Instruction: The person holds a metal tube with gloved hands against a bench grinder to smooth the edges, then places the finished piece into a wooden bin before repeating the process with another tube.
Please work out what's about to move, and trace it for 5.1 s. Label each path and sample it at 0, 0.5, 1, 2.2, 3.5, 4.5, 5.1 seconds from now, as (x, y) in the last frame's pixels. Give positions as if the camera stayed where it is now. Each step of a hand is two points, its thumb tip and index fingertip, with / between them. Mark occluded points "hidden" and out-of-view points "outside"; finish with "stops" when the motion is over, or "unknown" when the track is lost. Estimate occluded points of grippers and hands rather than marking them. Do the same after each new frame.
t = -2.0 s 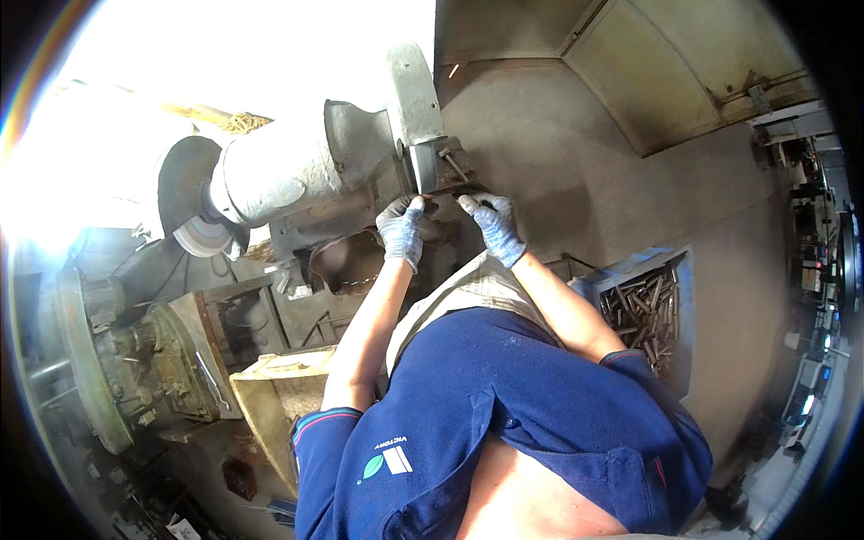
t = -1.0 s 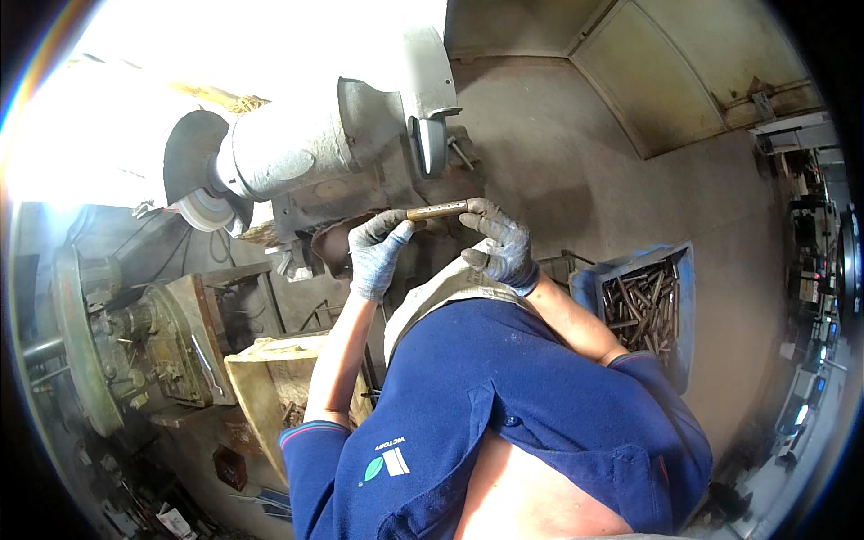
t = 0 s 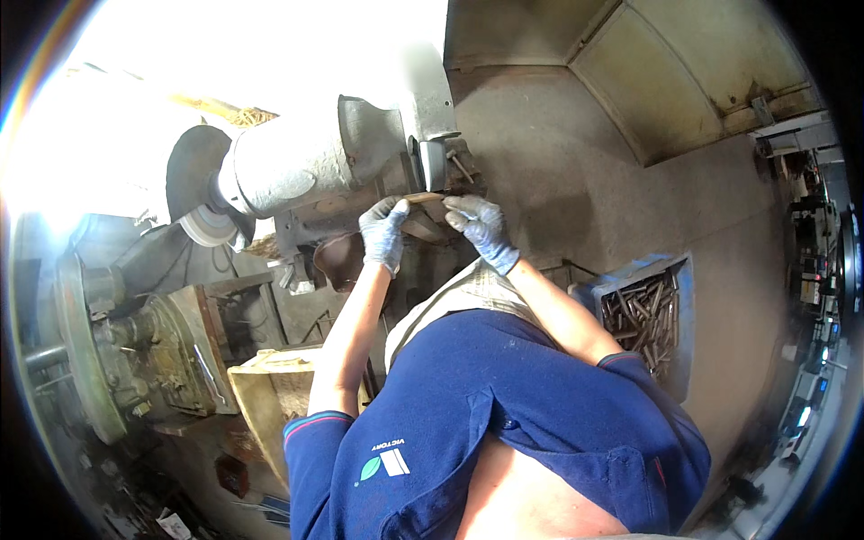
short metal tube with holes: (425, 198) (420, 195) (461, 225) hidden hidden hidden hidden
short metal tube with holes: hidden hidden hidden hidden hidden (399, 273) (440, 221)
left hand: (407, 202)/(413, 201) (400, 199)/(403, 199) (430, 238)/(430, 224) (364, 265)/(364, 259) (356, 407)/(354, 406) (383, 286)/(387, 269) (415, 235)/(416, 228)
right hand: (448, 216)/(451, 204) (439, 210)/(439, 199) (480, 275)/(488, 236) (599, 277)/(599, 276) (537, 244)/(543, 249) (418, 311)/(409, 283) (465, 240)/(462, 227)

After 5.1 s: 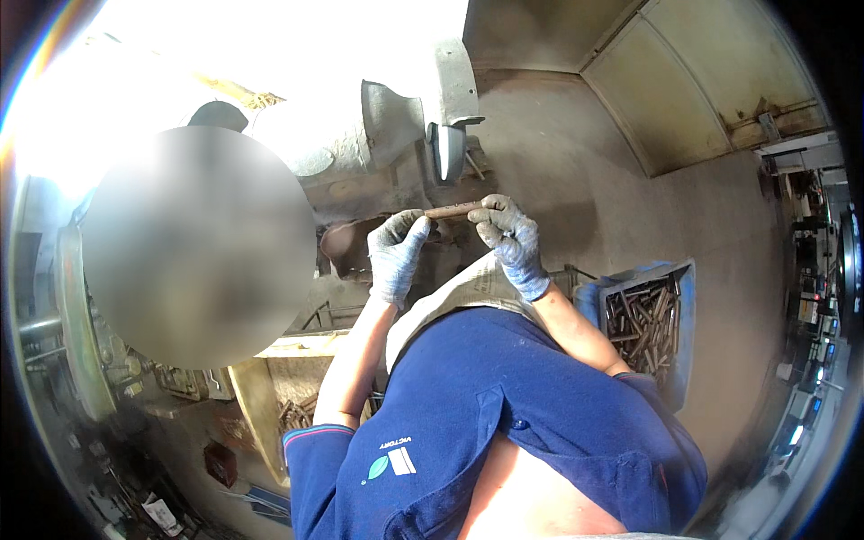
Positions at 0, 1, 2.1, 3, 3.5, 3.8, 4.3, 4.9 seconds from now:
short metal tube with holes: (452, 209) (433, 189) (429, 209) (469, 181) (437, 187) (460, 184) (435, 201) (449, 190)
left hand: (426, 222)/(427, 215) (413, 194)/(415, 192) (402, 221)/(402, 216) (436, 188)/(441, 189) (418, 191)/(421, 191) (429, 189)/(434, 191) (406, 196)/(408, 202) (426, 198)/(428, 196)
right hand: (476, 229)/(474, 216) (454, 203)/(454, 195) (453, 245)/(454, 216) (473, 201)/(477, 192) (457, 200)/(459, 194) (470, 196)/(470, 194) (450, 239)/(456, 210) (470, 217)/(472, 198)

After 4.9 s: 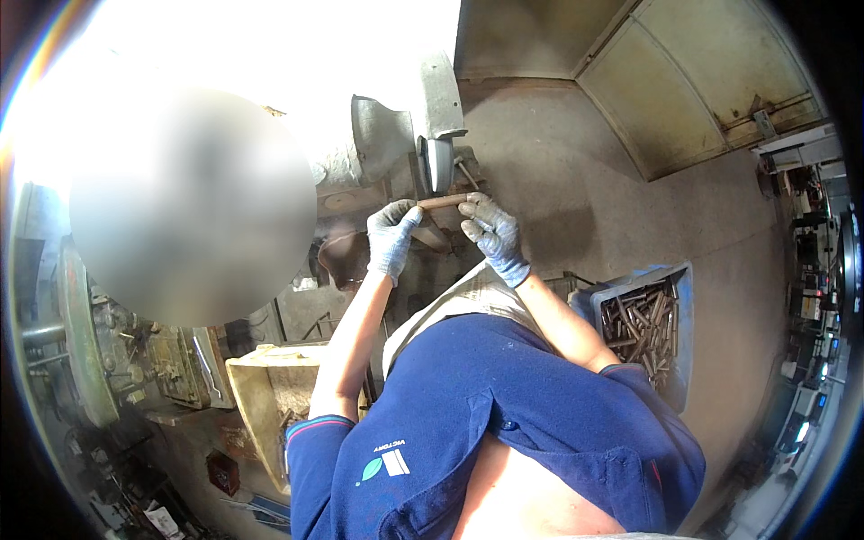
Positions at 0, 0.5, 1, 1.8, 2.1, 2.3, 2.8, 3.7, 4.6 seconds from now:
short metal tube with holes: (443, 201) (428, 199) (432, 197) (484, 240) (606, 295) (643, 316) hidden hidden hidden
left hand: (420, 209)/(422, 207) (410, 205)/(413, 202) (416, 200)/(419, 201) (449, 257)/(448, 244) (464, 269)/(460, 268) (446, 269)/(444, 270) (330, 325)/(331, 319) (326, 389)/(326, 388) (370, 255)/(381, 268)
right hand: (463, 227)/(465, 208) (449, 217)/(451, 205) (456, 211)/(457, 202) (509, 268)/(510, 253) (612, 313)/(605, 305) (655, 331)/(647, 325) (544, 273)/(547, 260) (503, 238)/(507, 239) (431, 306)/(424, 272)

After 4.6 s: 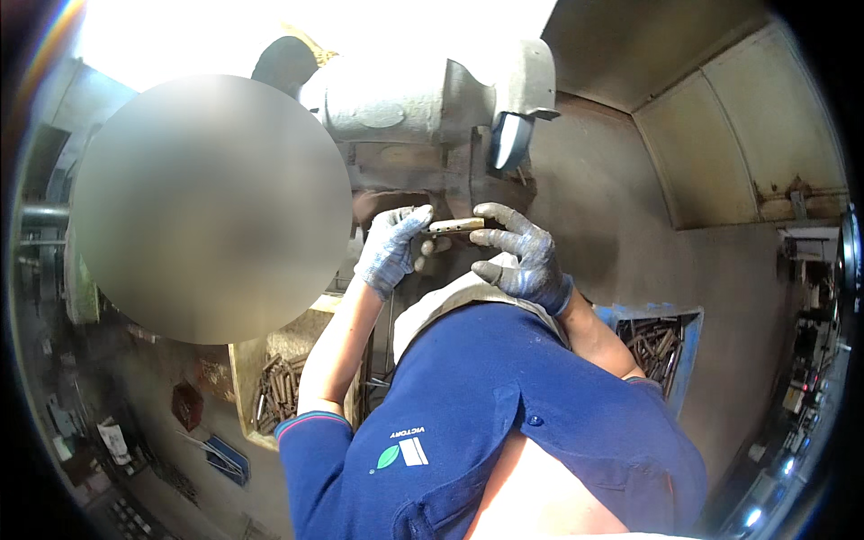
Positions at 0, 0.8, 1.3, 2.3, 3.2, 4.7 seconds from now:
short metal tube with holes: (456, 225) (502, 219) (509, 215) (515, 182) stops
left hand: (426, 207)/(432, 223) (484, 218)/(489, 235) (480, 198)/(484, 209) (497, 182)/(500, 180) (487, 178)/(491, 178) (484, 177)/(488, 179)
right hand: (477, 270)/(479, 236) (511, 260)/(521, 228) (527, 238)/(527, 224) (535, 200)/(536, 195) (525, 195)/(522, 198) (525, 200)/(527, 192)

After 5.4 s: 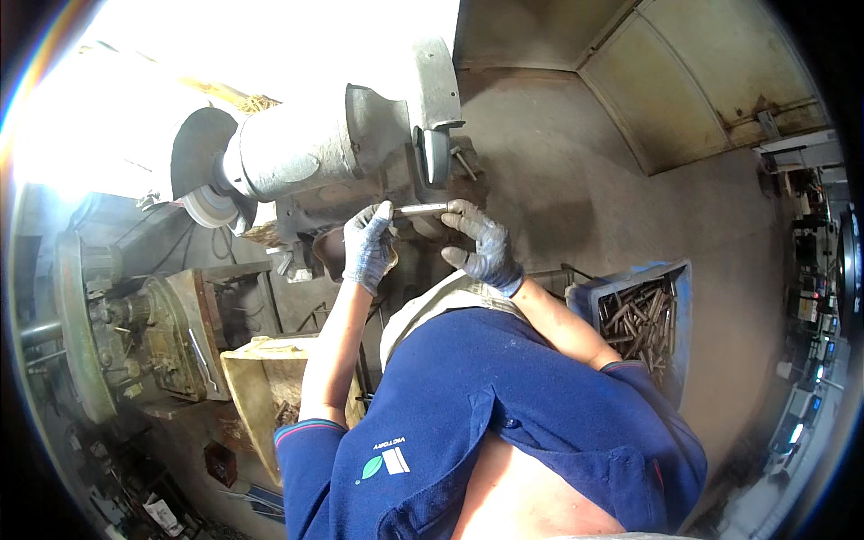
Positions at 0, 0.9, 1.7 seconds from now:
short metal tube with holes: (421, 209) (453, 187) (440, 186)
left hand: (389, 206)/(393, 209) (430, 190)/(433, 192) (418, 188)/(421, 190)
right hand: (443, 254)/(443, 220) (471, 204)/(474, 192) (459, 200)/(459, 196)

